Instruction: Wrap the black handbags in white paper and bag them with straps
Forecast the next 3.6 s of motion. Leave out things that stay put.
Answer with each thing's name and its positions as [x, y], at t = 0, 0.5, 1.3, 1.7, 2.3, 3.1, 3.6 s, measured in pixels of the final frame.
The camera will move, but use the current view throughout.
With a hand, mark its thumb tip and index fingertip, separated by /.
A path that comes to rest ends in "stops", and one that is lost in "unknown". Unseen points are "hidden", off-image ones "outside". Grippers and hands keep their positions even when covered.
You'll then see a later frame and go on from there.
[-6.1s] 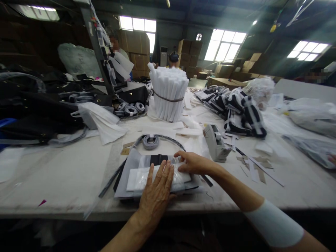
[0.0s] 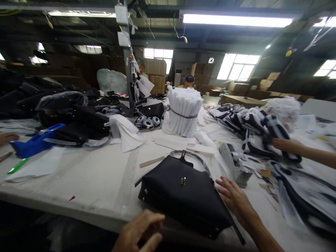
black handbag with gold clasp: [183, 193] [179, 186] [176, 184] [177, 189] [176, 186] [174, 182] [174, 182]
left hand: [158, 235]/[167, 216] [158, 210]/[169, 190] [172, 219]/[180, 198] [163, 164]/[163, 172] [171, 158]/[175, 164] [176, 214]/[174, 201] [155, 205]/[171, 190]
right hand: [225, 186]/[224, 185] [206, 174]/[204, 166] [189, 207]/[182, 188] [193, 226]/[178, 195] [195, 226]/[179, 194] [181, 221]/[172, 195] [190, 211]/[183, 195]

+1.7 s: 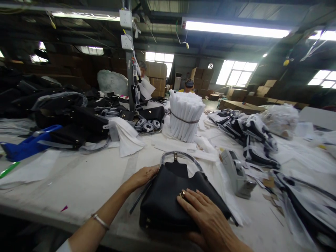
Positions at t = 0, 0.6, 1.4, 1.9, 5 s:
black handbag with gold clasp: [178, 200] [179, 196] [176, 192] [175, 192] hidden
left hand: [164, 171]/[163, 180] [173, 165]/[176, 170] [178, 228]/[175, 213] [155, 216]/[172, 200] unknown
right hand: [196, 241]/[180, 206] [197, 241]/[180, 204] [183, 235]/[173, 206] [193, 224]/[184, 206] [168, 134]/[170, 137]

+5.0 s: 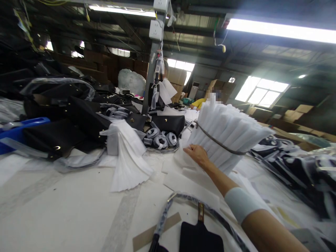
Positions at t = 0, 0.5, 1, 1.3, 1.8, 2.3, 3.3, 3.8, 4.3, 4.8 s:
white paper sheet: [184, 153] [206, 125] outside outside outside outside outside outside outside outside
right hand: [189, 155]/[191, 160] [224, 122]/[219, 125] unknown

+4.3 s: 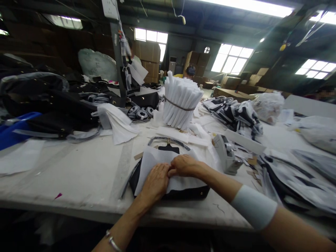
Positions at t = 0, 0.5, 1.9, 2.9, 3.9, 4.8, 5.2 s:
white paper sheet: [168, 171] [169, 171] [169, 178] [170, 178] [167, 185] [166, 180] [166, 180]
left hand: [170, 181]/[176, 175] [171, 180]/[174, 178] [170, 164]/[168, 166] [165, 163]/[164, 162] [159, 166]/[164, 163] [172, 204]/[181, 192] [174, 205]/[181, 192]
right hand: [173, 182]/[179, 179] [173, 182]/[176, 178] [176, 162]/[181, 170] unknown

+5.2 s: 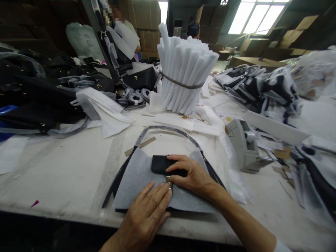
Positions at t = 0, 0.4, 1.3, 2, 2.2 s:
left hand: [167, 217]/[177, 203] [174, 215]/[178, 194] [173, 217]/[177, 203] stops
right hand: [174, 185]/[170, 179] [178, 180]/[170, 178] [174, 192]/[171, 185] [171, 195]/[173, 197] [174, 190]/[172, 193]

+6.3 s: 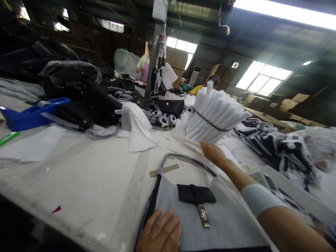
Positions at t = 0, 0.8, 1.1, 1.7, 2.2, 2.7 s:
black handbag with gold clasp: [200, 218] [197, 226] [197, 224] [196, 218] stops
white foam strip: [195, 145] [191, 201] [193, 204] [193, 217] [197, 224] [195, 216]
left hand: [180, 245]/[187, 236] [180, 250]/[191, 241] [178, 246]/[188, 238] [189, 241]/[198, 222] [182, 243]/[195, 227] [198, 250]/[209, 231]
right hand: [208, 154]/[204, 154] [219, 238]/[207, 206] [219, 247]/[205, 206] outside/[202, 225] outside/[206, 231] outside/[207, 223]

